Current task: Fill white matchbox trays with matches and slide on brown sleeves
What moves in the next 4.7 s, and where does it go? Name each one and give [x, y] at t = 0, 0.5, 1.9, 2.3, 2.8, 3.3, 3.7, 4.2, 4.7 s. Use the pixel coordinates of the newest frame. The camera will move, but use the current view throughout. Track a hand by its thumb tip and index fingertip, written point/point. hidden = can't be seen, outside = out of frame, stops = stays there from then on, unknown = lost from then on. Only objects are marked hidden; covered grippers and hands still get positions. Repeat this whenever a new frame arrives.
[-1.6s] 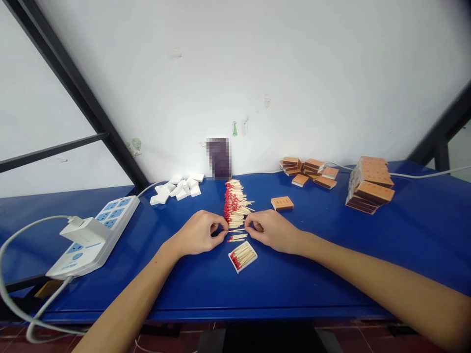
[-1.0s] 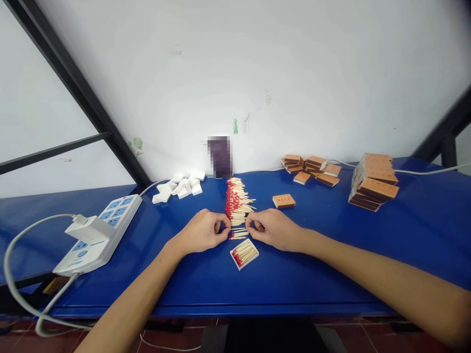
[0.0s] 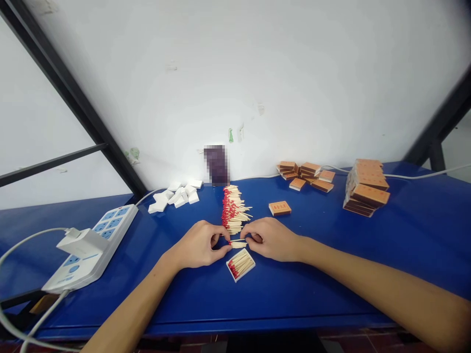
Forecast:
white matchbox tray with matches: [241, 265] [241, 265] [241, 265] [241, 265] [241, 265] [241, 265] [241, 265] [239, 265] [240, 251]
small bunch of red-tipped matches: [238, 244] [238, 245] [237, 243] [238, 242] [238, 242] [240, 240] [238, 244] [239, 264] hidden
left hand: [230, 247]/[230, 245] [230, 248]/[231, 246] [233, 246]/[231, 245] [233, 246]/[231, 246] [234, 245]/[230, 247] [234, 244]/[230, 245] [235, 249]/[229, 253] [241, 285]/[232, 264] [238, 262]/[235, 251]
right hand: [251, 240]/[244, 244] [252, 246]/[244, 247] [245, 244]/[243, 246] [243, 244]/[244, 246] [246, 243]/[247, 247] [247, 242]/[248, 245] [246, 246]/[247, 250] [253, 264]/[249, 270] [248, 247]/[247, 252]

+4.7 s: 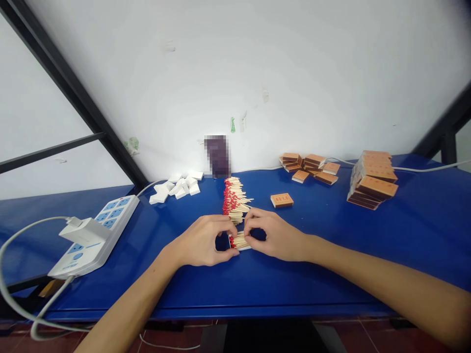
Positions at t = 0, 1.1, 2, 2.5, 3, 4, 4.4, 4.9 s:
brown matchbox sleeve: [282, 200] [282, 200] [282, 200] [282, 200] [282, 200] [262, 235] [260, 233] [249, 244]
left hand: [238, 252]/[235, 242] [240, 249]/[239, 238] [236, 235]/[238, 241] [239, 237]/[237, 242] [239, 252]/[236, 241] [244, 257]/[228, 246] [240, 255]/[228, 246] [244, 267]/[238, 247]
right hand: [248, 238]/[247, 243] [248, 237]/[251, 238] [246, 240]/[245, 239] [246, 238]/[246, 239] [255, 223]/[251, 224] [264, 245]/[255, 235] [265, 245]/[257, 232] [254, 257]/[244, 243]

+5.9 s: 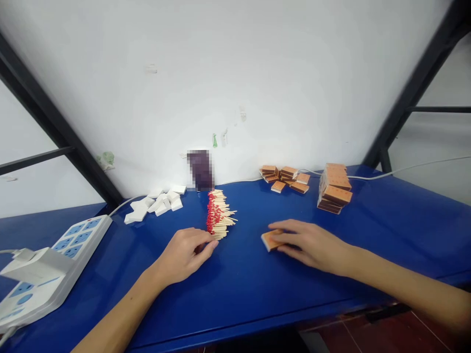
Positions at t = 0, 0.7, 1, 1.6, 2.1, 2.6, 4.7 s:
brown matchbox sleeve: [272, 239] [327, 211] stops
empty white matchbox tray: [176, 204] [176, 204] [176, 204] [173, 205] [175, 214] [180, 210] [226, 271]
brown matchbox sleeve: [277, 186] [277, 186] [277, 186] [274, 185] [273, 197] stops
left hand: [218, 245]/[215, 253] [221, 248]/[212, 259] [213, 236]/[203, 250] [176, 215]/[177, 207] [184, 217]/[183, 209] [180, 214]/[185, 203] unknown
right hand: [281, 248]/[272, 245] [328, 213]/[331, 214] [334, 210]/[335, 212] [270, 200]/[269, 190] [247, 213]/[241, 205] [244, 223]/[237, 212] [229, 257]/[218, 238]

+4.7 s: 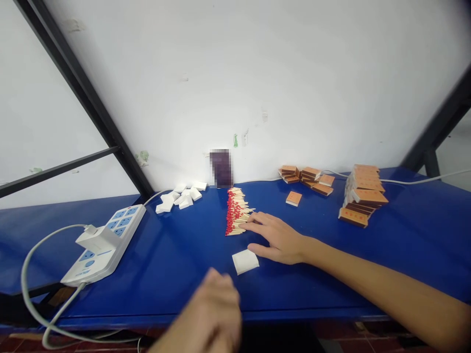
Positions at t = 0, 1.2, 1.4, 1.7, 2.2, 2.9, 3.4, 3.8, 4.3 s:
right hand: [249, 248]/[239, 230] [249, 231]/[248, 225] [248, 231]/[249, 228] [247, 230]/[248, 230] [248, 233]/[249, 236] [251, 233]/[248, 230] [251, 237]/[250, 237] [250, 241]/[256, 238] [256, 235]/[258, 237]

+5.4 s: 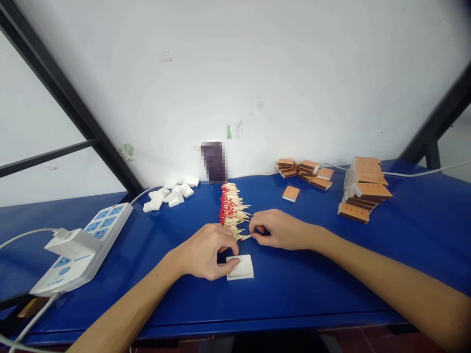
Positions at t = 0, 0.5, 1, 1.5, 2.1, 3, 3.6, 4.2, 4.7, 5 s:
empty white matchbox tray: [240, 268] [243, 274] [240, 286] stops
small bunch of red-tipped matches: [246, 237] [247, 243] [240, 252] [241, 254] [247, 249] [248, 252] [238, 252] stops
left hand: [235, 261]/[233, 263] [238, 264]/[235, 269] [230, 243]/[221, 244] [234, 260]/[219, 246] [236, 265]/[221, 248] [233, 254]/[226, 251] [233, 252]/[232, 253] [226, 247]/[230, 250] [221, 245]/[224, 249] [220, 245]/[225, 249]
right hand: [258, 236]/[259, 239] [257, 244]/[259, 246] [251, 252]/[255, 254] [246, 258]/[253, 257] [258, 251]/[259, 252] [260, 255]/[261, 255] [247, 251]/[246, 254] [247, 246]/[251, 251] [250, 242]/[252, 247] [249, 245]/[252, 250]

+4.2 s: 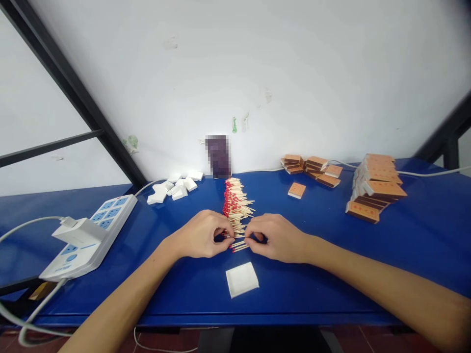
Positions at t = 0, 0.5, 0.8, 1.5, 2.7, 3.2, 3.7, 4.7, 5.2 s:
right hand: [250, 241]/[254, 246] [254, 237]/[255, 241] [253, 240]/[255, 245] [250, 241]/[241, 242] [255, 240]/[248, 245] [255, 241]/[249, 247] [258, 235]/[248, 240] [256, 238]/[242, 241] [256, 239]/[243, 243]

